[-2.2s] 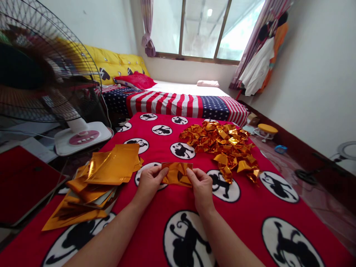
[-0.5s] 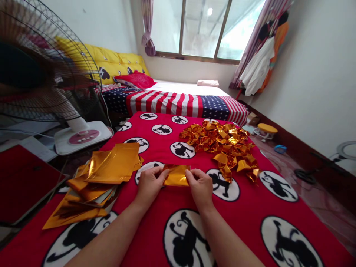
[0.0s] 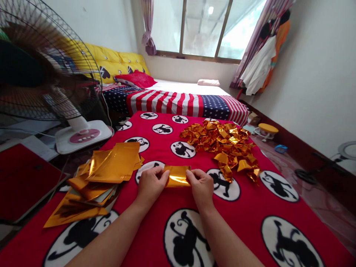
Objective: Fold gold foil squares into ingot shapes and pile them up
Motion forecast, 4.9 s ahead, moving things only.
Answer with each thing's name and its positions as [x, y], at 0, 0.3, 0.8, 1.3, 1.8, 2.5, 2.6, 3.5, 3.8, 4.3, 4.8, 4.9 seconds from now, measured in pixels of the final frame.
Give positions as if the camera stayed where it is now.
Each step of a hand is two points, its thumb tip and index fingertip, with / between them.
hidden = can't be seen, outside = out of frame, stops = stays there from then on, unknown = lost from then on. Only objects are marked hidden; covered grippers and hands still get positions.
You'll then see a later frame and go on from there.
gold foil square with a white back: [177, 177] [177, 179] [176, 179] [178, 179] [184, 179] [182, 179] [167, 178] [178, 180] [182, 180] [179, 180] [176, 183] [176, 184]
left hand: [168, 171]/[163, 181] [168, 174]/[164, 175] [172, 181]/[174, 174] unknown
right hand: [188, 170]/[187, 178] [187, 173]/[186, 179] [189, 174]/[190, 173] [153, 164]/[162, 152] [159, 170]/[171, 155] [186, 179]/[190, 163] [186, 181]/[188, 164] [186, 177]/[192, 164] [152, 192]/[168, 162] [187, 191]/[196, 173] [183, 178]/[191, 161] [184, 177]/[191, 163]

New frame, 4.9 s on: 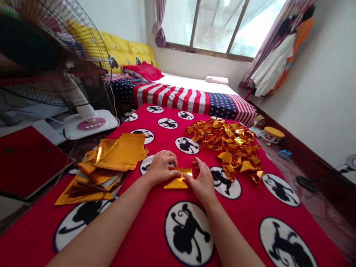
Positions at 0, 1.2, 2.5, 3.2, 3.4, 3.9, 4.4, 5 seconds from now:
gold foil square with a white back: [178, 178] [184, 166] [185, 154] [187, 153] [188, 153] [187, 161] [196, 158] [181, 151]
left hand: [181, 173]/[176, 169] [179, 159]/[178, 160] [181, 160]/[176, 165] [178, 156]/[176, 166] [174, 152]/[173, 162] [173, 154]/[169, 165] [181, 157]/[179, 170] [168, 151]/[167, 162]
right hand: [187, 173]/[194, 159] [196, 165]/[195, 168] [193, 166]/[191, 173] [192, 168]/[190, 176] [192, 168]/[189, 176] [203, 164]/[196, 164] [190, 165]/[187, 171] [202, 163]/[198, 174]

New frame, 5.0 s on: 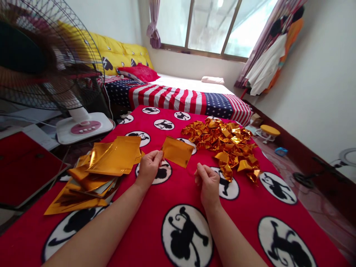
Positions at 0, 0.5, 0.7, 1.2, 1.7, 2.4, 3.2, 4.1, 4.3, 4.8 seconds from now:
gold foil square with a white back: [177, 152] [186, 160] [188, 159] [187, 165] [183, 165] [173, 164] stops
left hand: [164, 153]/[163, 164] [171, 157]/[168, 168] [173, 160]/[173, 156] [173, 170]/[180, 173] [177, 178]/[178, 179] [173, 184]/[177, 182] [165, 177]/[163, 179] [163, 178]/[159, 180] [163, 176]/[160, 179] [162, 172]/[161, 178]
right hand: [198, 164]/[195, 175] [198, 165]/[197, 168] [196, 166]/[196, 167] [202, 162]/[203, 164] [195, 173]/[194, 163] [187, 175]/[185, 170] [185, 177]/[187, 177] [185, 175]/[189, 182] [187, 173]/[189, 180] [187, 171]/[190, 178]

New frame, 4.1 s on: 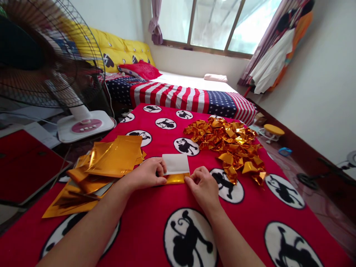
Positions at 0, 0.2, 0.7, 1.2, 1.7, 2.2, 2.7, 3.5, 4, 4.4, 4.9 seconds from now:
gold foil square with a white back: [176, 168] [176, 168] [176, 167] [176, 167] [175, 167] [175, 167] [175, 166] [178, 158] [180, 154] stops
left hand: [165, 180]/[161, 182] [165, 178]/[162, 181] [164, 173]/[163, 180] [164, 173]/[162, 179] [164, 173]/[162, 178] [165, 172]/[162, 171] [164, 173]/[164, 160] [173, 164]/[170, 160] [175, 162]/[172, 162] stops
right hand: [188, 176]/[192, 184] [190, 174]/[192, 182] [190, 172]/[192, 180] [190, 171]/[192, 180] [190, 172]/[192, 179] [189, 171]/[192, 176] [189, 172]/[191, 172] [190, 164]/[192, 168] [186, 164]/[185, 169] stops

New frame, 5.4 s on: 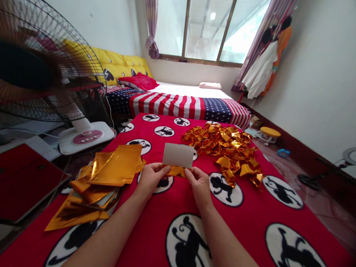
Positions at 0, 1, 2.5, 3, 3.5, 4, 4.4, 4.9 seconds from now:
gold foil square with a white back: [177, 159] [177, 159] [175, 166] [176, 168] [176, 169] [175, 167] [178, 167] [179, 168]
left hand: [173, 167]/[171, 167] [172, 166]/[171, 167] [170, 176]/[170, 175] [170, 175]/[171, 175] [170, 172]/[172, 171] [202, 196]/[203, 172] [184, 181]/[185, 165] [176, 179]/[179, 166]
right hand: [186, 169]/[188, 178] [186, 170]/[187, 180] [166, 182]/[173, 168] [143, 206]/[171, 174] [167, 206]/[183, 178] [171, 205]/[175, 181] [170, 204]/[182, 179] [160, 203]/[176, 173]

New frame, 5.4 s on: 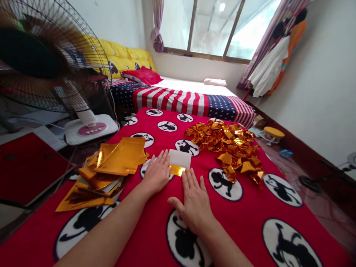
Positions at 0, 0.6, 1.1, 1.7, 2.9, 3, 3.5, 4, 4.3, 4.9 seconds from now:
gold foil square with a white back: [179, 162] [181, 158] [185, 172] [184, 197] [180, 194] [181, 194] [179, 188] [177, 187] [177, 186] [183, 159]
left hand: [169, 167]/[171, 155] [173, 164]/[170, 163] [177, 162]/[175, 156] [188, 176]/[187, 166] [179, 173]/[181, 175] [178, 172]/[180, 174] [173, 168]/[175, 170] [171, 164]/[172, 165] [172, 163]/[173, 163] [170, 153]/[166, 153]
right hand: [169, 196]/[183, 172] [178, 185]/[188, 167] [190, 175]/[190, 173] [190, 173]/[191, 177] [190, 176]/[189, 179] [191, 176]/[190, 179] [193, 174]/[192, 176] [195, 172]/[193, 174] [195, 170]/[194, 173] [201, 168]/[201, 167]

